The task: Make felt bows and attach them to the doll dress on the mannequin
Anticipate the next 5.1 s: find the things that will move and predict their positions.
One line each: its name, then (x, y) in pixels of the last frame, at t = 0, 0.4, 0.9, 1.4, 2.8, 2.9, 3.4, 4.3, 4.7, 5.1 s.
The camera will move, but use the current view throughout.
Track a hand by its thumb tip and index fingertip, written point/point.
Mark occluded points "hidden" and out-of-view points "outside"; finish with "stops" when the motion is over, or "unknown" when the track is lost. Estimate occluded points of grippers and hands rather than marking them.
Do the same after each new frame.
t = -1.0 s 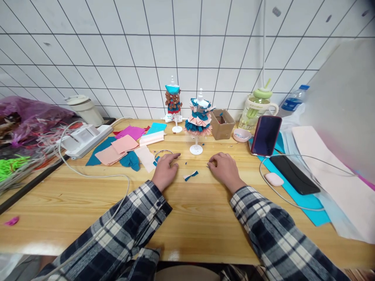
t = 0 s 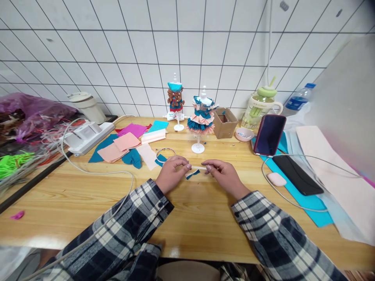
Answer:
teal felt bow: (193, 174) (193, 174) (196, 172) hidden (195, 174) (196, 171) (200, 167) stops
pale pink felt bow: (198, 167) (199, 167) (200, 168) (201, 169) (196, 175) (196, 174) (198, 170) (198, 172) (198, 171) (196, 174)
left hand: (192, 166)/(190, 170) (190, 164)/(189, 169) (196, 171)/(193, 175) (198, 175)/(197, 179) (191, 175)/(190, 175) (192, 173)/(191, 174) (195, 171)/(194, 171) stops
right hand: (207, 167)/(202, 165) (211, 166)/(205, 163) (210, 173)/(201, 167) (206, 168)/(199, 167) (200, 174)/(200, 176) (198, 176)/(198, 179) (198, 173)/(197, 175) (198, 173)/(200, 176) stops

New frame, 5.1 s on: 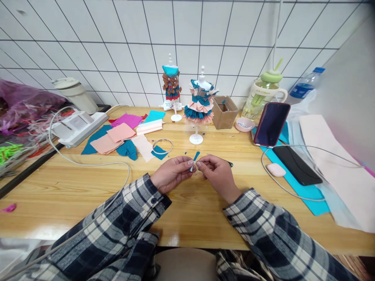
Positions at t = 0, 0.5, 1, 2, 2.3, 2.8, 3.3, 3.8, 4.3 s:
left hand: (194, 163)/(193, 164) (194, 164)/(197, 165) (196, 166)/(197, 166) (196, 166)/(196, 167) (196, 166)/(197, 170) (197, 166)/(197, 170) (195, 165)/(197, 169) (198, 171)/(200, 167) (194, 164)/(192, 164)

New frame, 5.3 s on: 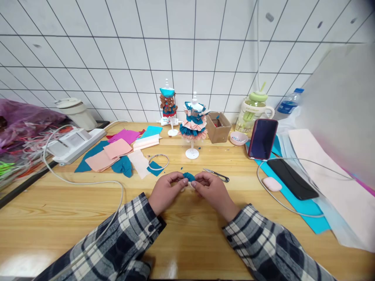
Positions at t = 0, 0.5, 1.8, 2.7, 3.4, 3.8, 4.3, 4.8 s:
teal felt bow: (189, 177) (193, 172) (187, 183) (189, 185) (189, 178) (188, 180) (190, 179) (180, 172)
pale pink felt bow: (190, 183) hidden (191, 182) (192, 189) (188, 186) (191, 187) (190, 185) (182, 175)
left hand: (189, 180)/(188, 182) (182, 171)/(188, 188) (192, 183)/(191, 187) (193, 184)/(192, 184) (190, 178)/(189, 180) (192, 182)/(190, 178) (191, 184)/(189, 172) (178, 174)/(177, 170)
right hand: (192, 184)/(193, 183) (201, 178)/(198, 177) (193, 184)/(193, 181) (194, 182)/(194, 182) (192, 184)/(194, 183) (193, 184)/(192, 178) (193, 184)/(195, 180) (206, 192)/(204, 185)

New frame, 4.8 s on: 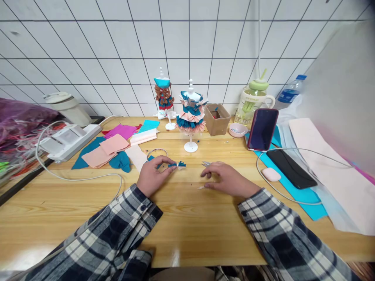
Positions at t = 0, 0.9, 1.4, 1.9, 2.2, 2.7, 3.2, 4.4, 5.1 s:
teal felt bow: (178, 165) (189, 183) stops
pale pink felt bow: (180, 168) (190, 176) stops
thin white tape roll: (157, 155) (157, 155) (156, 157) (147, 146) (175, 164) (180, 171) (180, 172) (156, 160) (154, 162)
left hand: (176, 167)/(175, 164) (168, 170)/(174, 168) (154, 164)/(156, 163) (148, 150)/(150, 146) (183, 172)/(183, 167) (190, 183)/(194, 180) (189, 182)/(191, 183) (160, 162)/(163, 162) (188, 179)/(188, 181)
right hand: (205, 184)/(203, 177) (222, 157)/(217, 154) (221, 160)/(213, 156) (212, 163)/(207, 159) (196, 176)/(196, 164) (193, 179)/(191, 175) (194, 178)/(191, 171) (200, 172)/(201, 173) (197, 173)/(197, 165)

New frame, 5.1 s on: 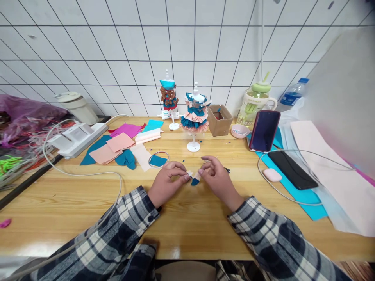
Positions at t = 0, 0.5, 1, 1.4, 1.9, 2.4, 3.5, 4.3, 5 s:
teal felt bow: (193, 181) (192, 180) (191, 180) (194, 181) (193, 181) (193, 182) (190, 178) (189, 182) (183, 184)
left hand: (191, 176)/(191, 178) (187, 175)/(197, 175) (192, 184)/(199, 182) (191, 184)/(199, 179) (191, 184)/(199, 177) (192, 181)/(193, 181) (189, 180)/(190, 183) (185, 180)/(189, 183) (184, 181)/(189, 181)
right hand: (199, 171)/(200, 163) (197, 177)/(194, 174) (198, 178)/(198, 179) (198, 178)/(196, 178) (198, 178)/(197, 177) (195, 178)/(194, 180) (194, 181)/(192, 180) (197, 176)/(197, 176) (222, 114)/(220, 112)

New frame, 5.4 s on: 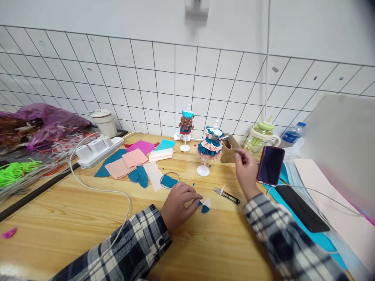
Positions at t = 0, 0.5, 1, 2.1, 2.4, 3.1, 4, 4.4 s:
pale pink felt bow: (206, 203) hidden hidden (205, 197) (203, 202) (202, 196) (201, 196) (201, 200)
thin pale strip: (236, 150) (202, 198) (201, 202) (205, 201) (204, 206) (202, 201) (201, 201) (201, 205)
left hand: (198, 200)/(203, 200) (200, 199)/(203, 200) (200, 201)/(200, 203) (201, 197)/(198, 190) (203, 204)/(200, 207) stops
right hand: (236, 157)/(233, 152) (204, 198)/(203, 195) (206, 201)/(204, 202) (212, 202)/(223, 172) (212, 205)/(212, 179) (209, 208)/(205, 201) (210, 212)/(201, 201) (211, 211)/(203, 206)

